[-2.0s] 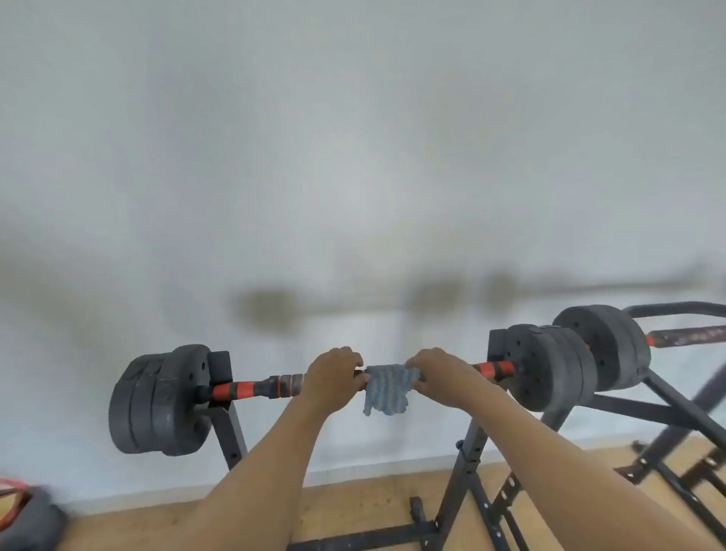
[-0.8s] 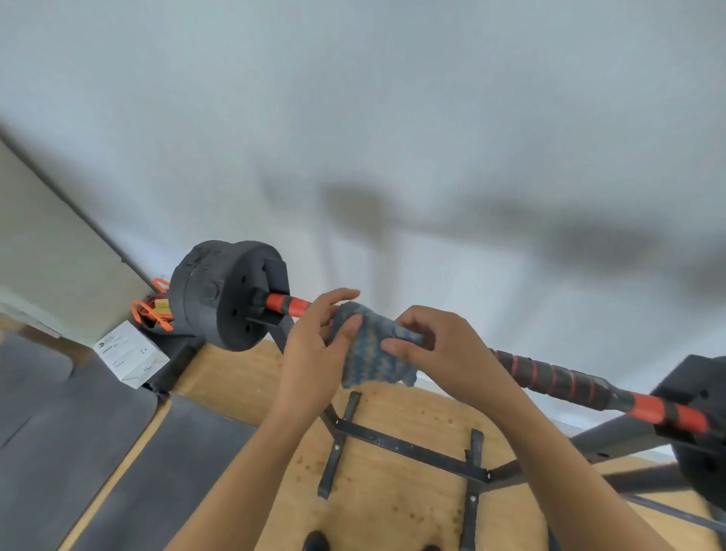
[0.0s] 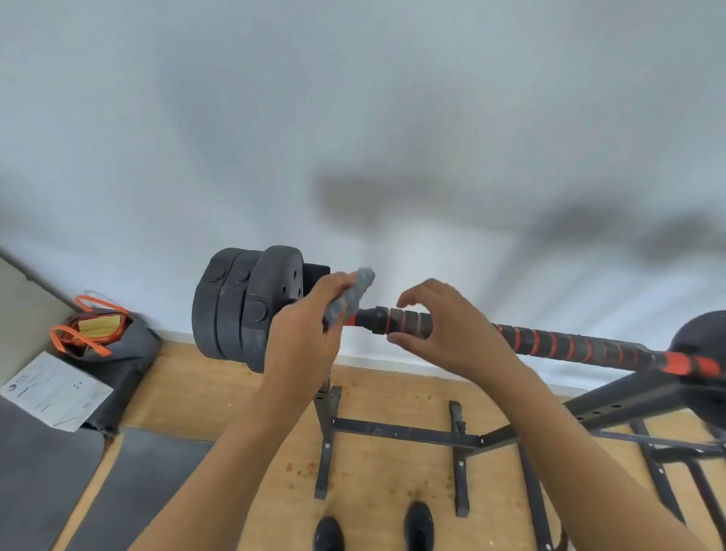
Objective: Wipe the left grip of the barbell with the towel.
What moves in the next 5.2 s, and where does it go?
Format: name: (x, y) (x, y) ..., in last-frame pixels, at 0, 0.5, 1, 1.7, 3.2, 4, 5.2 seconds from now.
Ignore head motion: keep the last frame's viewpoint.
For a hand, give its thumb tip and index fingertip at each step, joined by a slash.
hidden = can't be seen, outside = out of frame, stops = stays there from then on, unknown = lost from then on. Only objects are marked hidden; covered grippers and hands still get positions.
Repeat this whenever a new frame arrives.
blue striped towel: (348, 296) (351, 306) (312, 313) (307, 316) (313, 315) (298, 317) (360, 395)
black and red barbell with gray plates: (493, 337) (500, 340) (504, 347) (502, 350) (504, 348) (512, 350) (498, 348)
left hand: (343, 303)/(350, 279) (341, 336)/(373, 298) (322, 334)/(335, 298) (337, 335)/(349, 310) (321, 329)/(340, 298) (329, 326)/(334, 306) (350, 377)/(369, 366)
right hand: (389, 337)/(398, 308) (425, 334)/(435, 332) (422, 346)/(436, 335) (432, 356)/(450, 343) (437, 355)/(453, 336) (449, 357)/(462, 336) (457, 354)/(454, 331)

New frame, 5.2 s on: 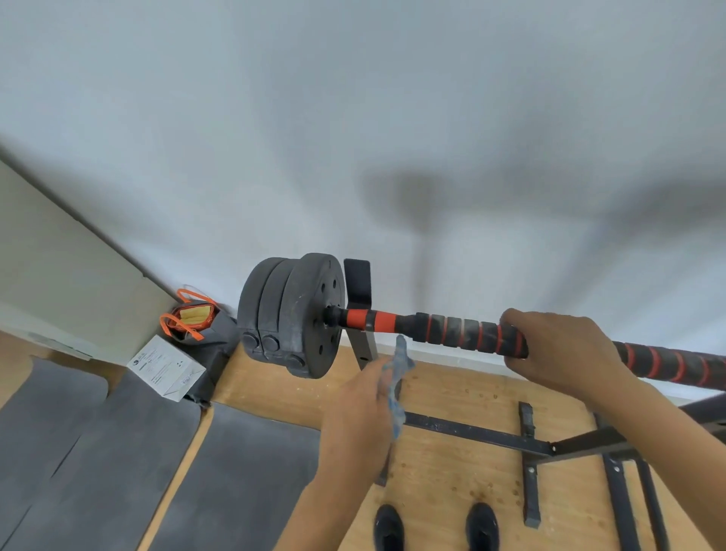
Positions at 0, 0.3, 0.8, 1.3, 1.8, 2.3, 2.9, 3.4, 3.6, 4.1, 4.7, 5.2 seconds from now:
blue striped towel: (397, 386) (407, 407) (438, 440) (429, 296) (428, 344) (423, 311) (424, 305) (424, 326) (433, 304) (435, 309) (435, 319) (440, 354)
black and red barbell with gray plates: (554, 347) (561, 351) (561, 351) (557, 346) (561, 347) (558, 345) (557, 341) (558, 339) stops
left hand: (387, 368)/(407, 359) (381, 382)/(397, 373) (419, 414)/(430, 409) (406, 329)/(402, 316) (404, 324)/(397, 322) (411, 328)/(397, 323) (419, 321)/(403, 319) (420, 341)/(397, 324) (404, 317)/(399, 318) (416, 320)/(406, 312) (425, 325)/(415, 307) (411, 324)/(407, 319)
right hand: (506, 351)/(504, 326) (459, 397)/(483, 331) (433, 398)/(434, 392) (452, 299)/(431, 304) (439, 368)/(414, 349) (431, 319)/(417, 317) (436, 301)/(424, 297) (447, 342)/(429, 318) (444, 299)/(433, 299) (439, 306)/(435, 308) (435, 313)/(432, 316) (442, 353)/(428, 339)

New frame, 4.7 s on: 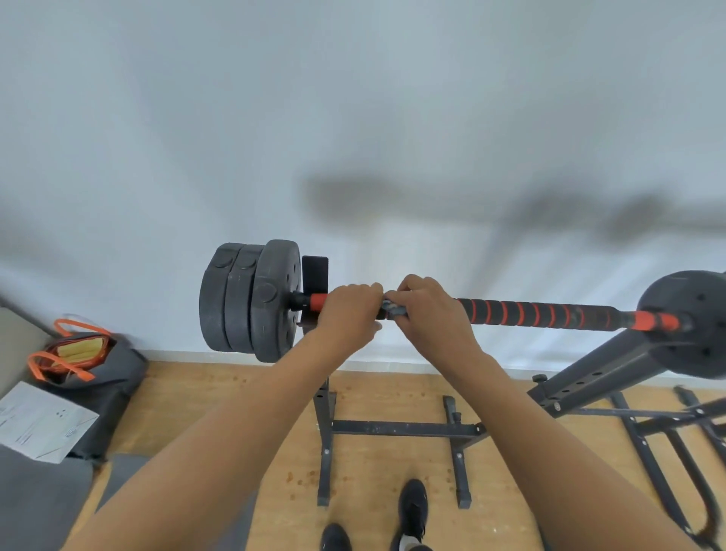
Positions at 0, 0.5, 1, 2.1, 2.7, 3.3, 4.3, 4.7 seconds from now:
blue striped towel: (394, 308) (402, 338) (392, 307) (405, 291) (400, 346) (422, 299) (417, 290) (400, 304)
left hand: (380, 317)/(370, 301) (368, 318)/(365, 313) (368, 327)/(364, 322) (383, 323)/(365, 305) (366, 319)/(365, 310) (380, 333)/(399, 310) (375, 315)/(370, 302) (365, 308)/(367, 305)
right hand: (394, 303)/(391, 306) (404, 337)/(390, 327) (415, 322)/(390, 302) (422, 301)/(400, 284) (413, 351)/(397, 331) (435, 301)/(414, 288) (431, 297)/(412, 279) (414, 313)/(403, 302)

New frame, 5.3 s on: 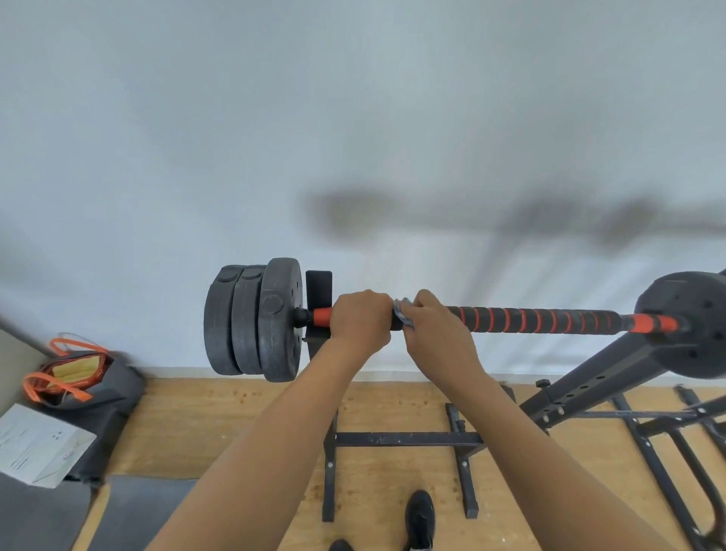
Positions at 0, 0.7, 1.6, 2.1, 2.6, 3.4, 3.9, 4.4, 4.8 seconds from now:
blue striped towel: (403, 312) (402, 309) (405, 333) (399, 312) (415, 303) (445, 351) (423, 304) (415, 320) (418, 298)
left hand: (372, 315)/(377, 319) (372, 315)/(375, 321) (384, 340)/(370, 333) (378, 314)/(376, 320) (389, 342)/(377, 316) (374, 337)/(373, 329) (395, 318)/(385, 317) (386, 325)/(380, 322) (387, 335)/(382, 330)
right hand: (411, 311)/(401, 309) (410, 314)/(416, 328) (411, 340)/(404, 304) (408, 307)/(408, 317) (420, 307)/(414, 307) (441, 350)/(443, 360) (424, 301)/(420, 307) (436, 336)/(425, 320) (424, 291)/(422, 300)

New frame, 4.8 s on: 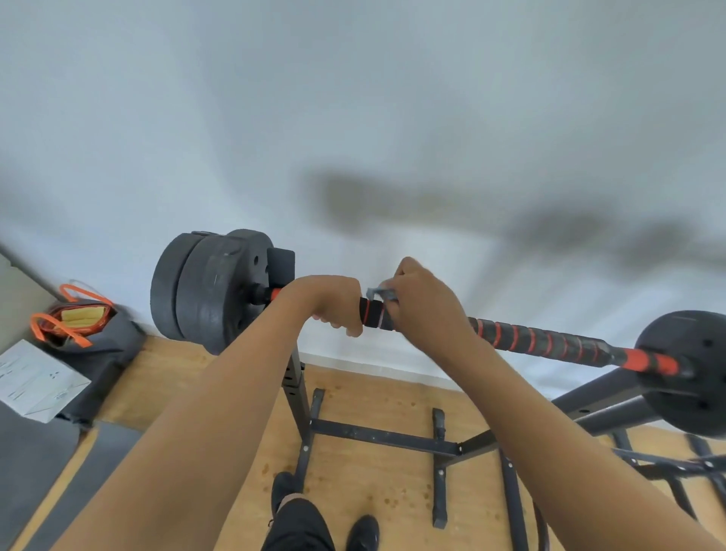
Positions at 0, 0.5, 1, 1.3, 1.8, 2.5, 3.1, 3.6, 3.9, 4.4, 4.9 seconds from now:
blue striped towel: (382, 294) (375, 375) (369, 299) (381, 303) (382, 303) (437, 345) (452, 332) (484, 326) (479, 325) (427, 319) (426, 334)
left hand: (349, 329)/(344, 322) (362, 339)/(353, 325) (353, 302)/(352, 308) (357, 306)/(351, 307) (356, 306)/(352, 304) (381, 343)/(375, 289) (444, 321)/(442, 304) (481, 382)/(469, 333) (453, 331)/(465, 326) (382, 268)/(399, 284) (396, 254)/(384, 284)
right hand: (388, 287)/(387, 297) (386, 379)/(375, 358) (368, 309)/(371, 301) (377, 298)/(370, 300) (374, 305)/(379, 309) (429, 330)/(421, 320) (473, 309)/(459, 310) (505, 296)/(483, 297) (507, 297)/(463, 299) (439, 387)/(455, 334) (440, 348)/(430, 333)

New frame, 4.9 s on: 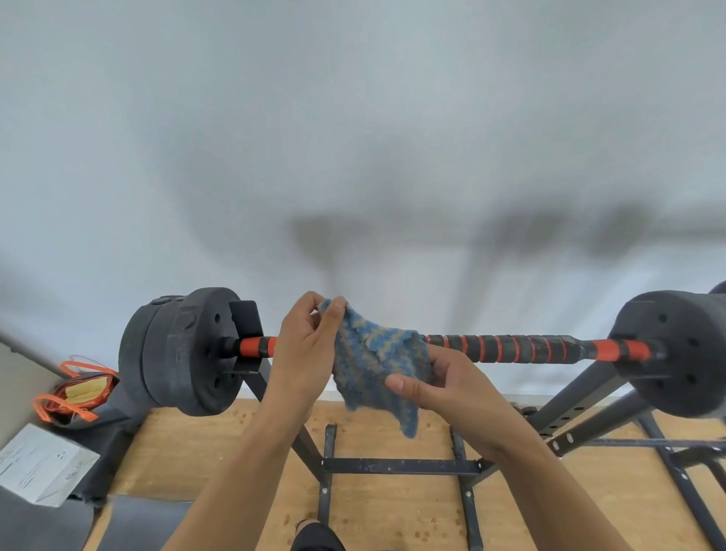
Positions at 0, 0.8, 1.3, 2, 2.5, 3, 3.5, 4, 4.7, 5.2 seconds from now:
blue striped towel: (379, 364) (394, 367) (382, 376) (386, 390) (398, 393) (399, 417) (406, 387) (418, 378) (439, 374) (402, 392)
left hand: (339, 291)/(335, 320) (384, 363)/(398, 356) (387, 381)/(398, 396) (335, 369)/(327, 356) (359, 355)/(360, 349) (378, 363)/(393, 353) (366, 366)/(368, 345) (393, 338)/(399, 339) (428, 392)/(417, 389) (393, 373)/(386, 364)
right hand: (389, 376)/(383, 361) (379, 403)/(369, 384) (389, 367)/(402, 376) (433, 359)/(433, 360) (428, 356)/(430, 353) (398, 373)/(398, 362) (430, 356)/(422, 350) (466, 356)/(450, 351) (450, 321)/(447, 337) (420, 396)/(422, 351)

